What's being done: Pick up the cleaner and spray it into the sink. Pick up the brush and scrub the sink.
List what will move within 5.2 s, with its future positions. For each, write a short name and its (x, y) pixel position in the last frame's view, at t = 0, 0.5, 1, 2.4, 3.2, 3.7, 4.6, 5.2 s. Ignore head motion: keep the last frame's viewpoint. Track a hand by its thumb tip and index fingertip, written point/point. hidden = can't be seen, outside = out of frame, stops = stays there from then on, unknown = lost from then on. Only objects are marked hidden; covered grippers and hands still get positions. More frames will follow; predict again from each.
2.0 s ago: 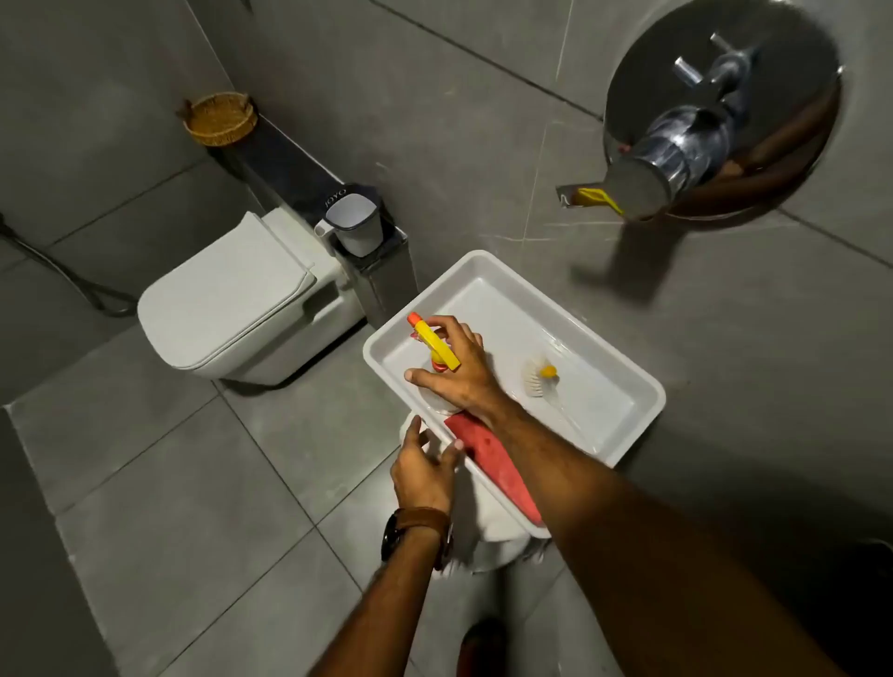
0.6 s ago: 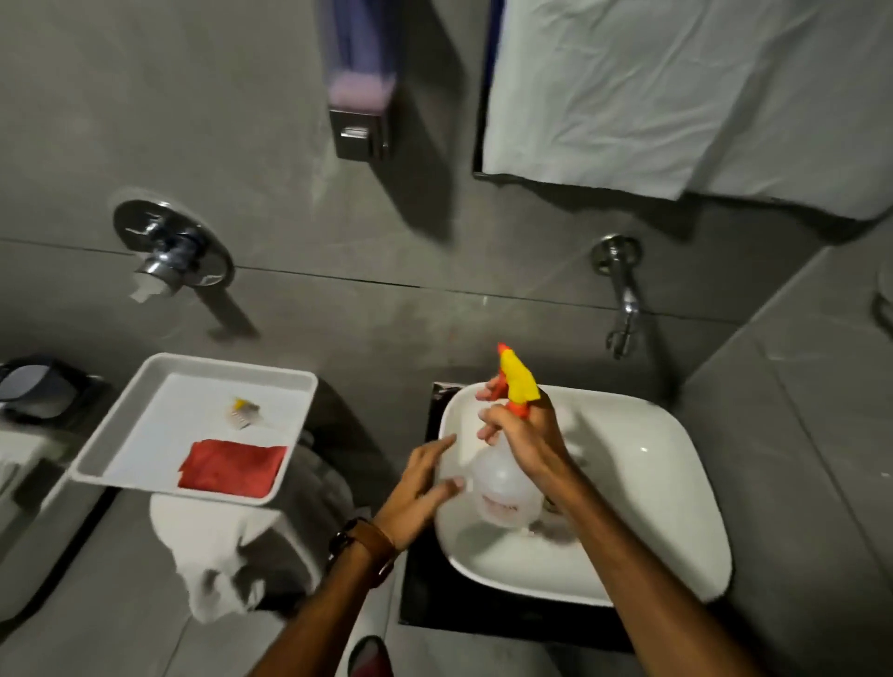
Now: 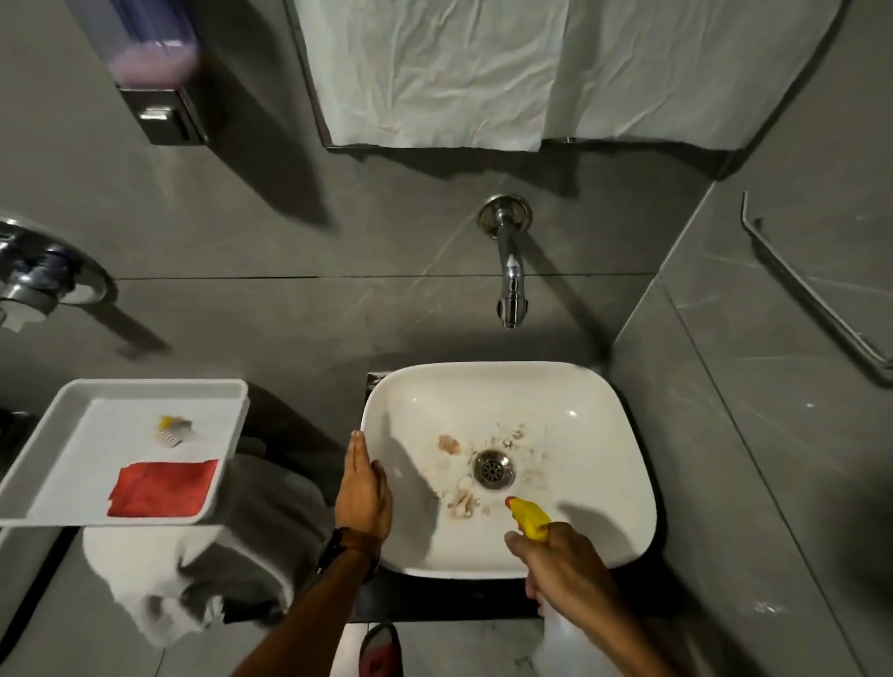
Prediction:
spray bottle with yellow trigger head: (561, 607) (540, 559) (540, 626) (597, 578) (220, 485) (103, 475) (93, 483) (93, 483)
white and yellow scrub brush: (177, 431) (177, 431) (177, 431) (177, 431) (177, 431) (177, 431) (177, 431) (184, 414)
left hand: (376, 465)/(358, 435) (379, 463)/(359, 433) (377, 464)/(357, 434) (374, 466)/(357, 435) (90, 540)/(60, 541) (82, 533)/(54, 535) (115, 515)/(74, 521) (129, 482)/(90, 485)
right hand: (512, 532)/(516, 549) (505, 453)/(503, 430) (491, 520)/(489, 531) (560, 467)/(555, 450) (94, 455)/(103, 441) (6, 475)/(0, 456) (132, 450)/(117, 432) (178, 426)/(185, 418)

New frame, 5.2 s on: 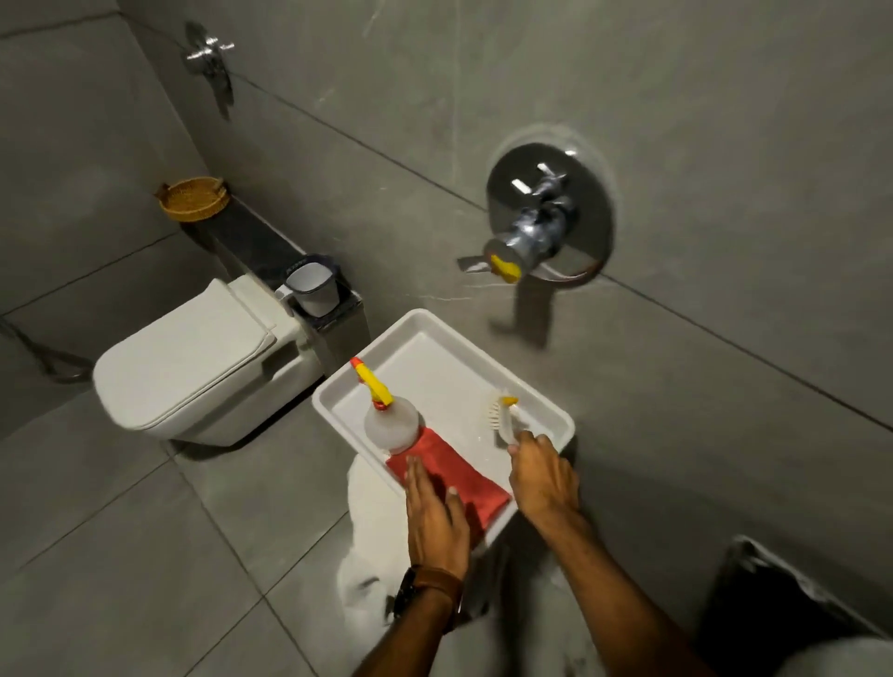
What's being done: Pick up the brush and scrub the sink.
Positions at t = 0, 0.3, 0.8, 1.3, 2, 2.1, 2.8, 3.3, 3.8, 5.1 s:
white and yellow scrub brush: (507, 424) (609, 466) outside outside outside outside outside outside outside outside
left hand: (450, 487)/(415, 458) (565, 540)/(530, 496) outside outside outside outside outside outside outside outside
right hand: (511, 449)/(516, 438) (640, 518)/(630, 498) outside outside outside outside outside outside outside outside

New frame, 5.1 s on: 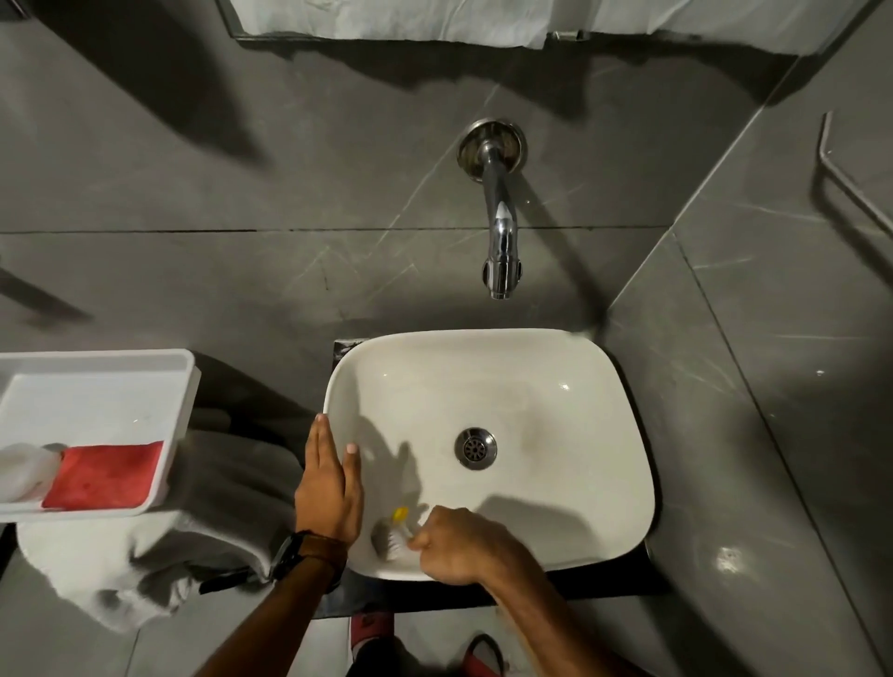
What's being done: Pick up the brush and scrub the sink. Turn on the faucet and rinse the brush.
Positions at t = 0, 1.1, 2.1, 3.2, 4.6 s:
white and yellow scrub brush: (398, 536) (422, 519) (369, 418) (546, 483) (497, 368)
left hand: (354, 444)/(325, 414) (351, 446)/(325, 416) (348, 444)/(323, 415) (349, 450)/(323, 420) (484, 272)/(486, 259)
right hand: (427, 553)/(419, 540) (438, 528)/(436, 524) (387, 449)/(371, 413) (549, 508)/(546, 503) (514, 390)/(507, 387)

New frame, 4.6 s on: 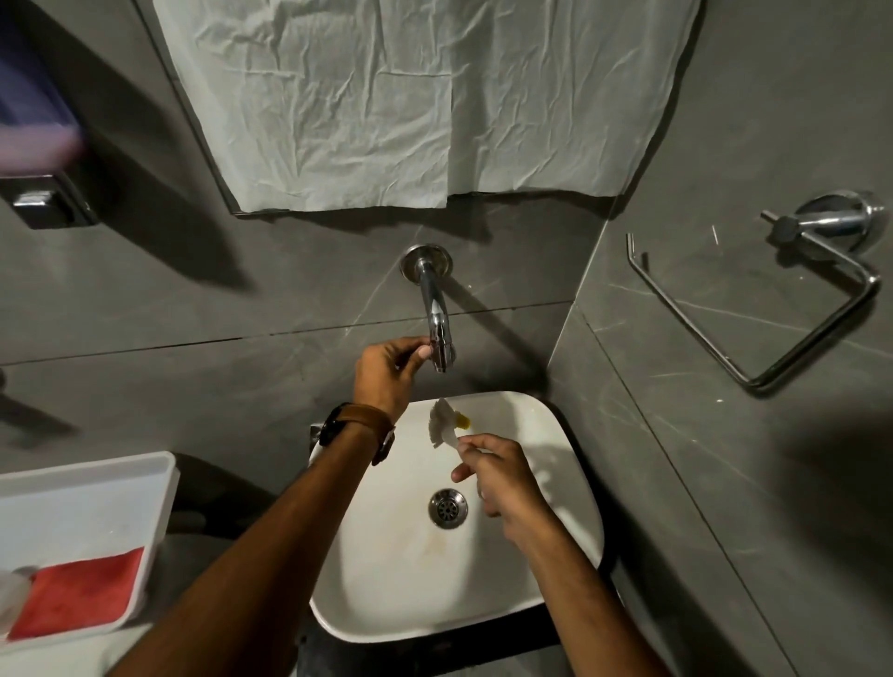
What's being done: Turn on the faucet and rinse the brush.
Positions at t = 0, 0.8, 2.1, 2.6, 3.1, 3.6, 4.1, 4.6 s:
white and yellow scrub brush: (449, 429) (464, 424) (437, 536) (455, 430) (463, 445) (479, 510) (299, 470) (113, 526)
left hand: (429, 354)/(430, 344) (454, 355)/(448, 355) (454, 355)/(450, 355) (459, 356)/(447, 351) (473, 346)/(431, 350) (433, 362)/(411, 383) (181, 490)/(183, 479) (18, 618)/outside
right hand: (465, 445)/(459, 443) (475, 434)/(477, 437) (446, 524)/(453, 533) (473, 427)/(475, 443) (479, 456)/(481, 461) (493, 510)/(494, 510) (325, 475)/(324, 482) (143, 529)/(138, 519)

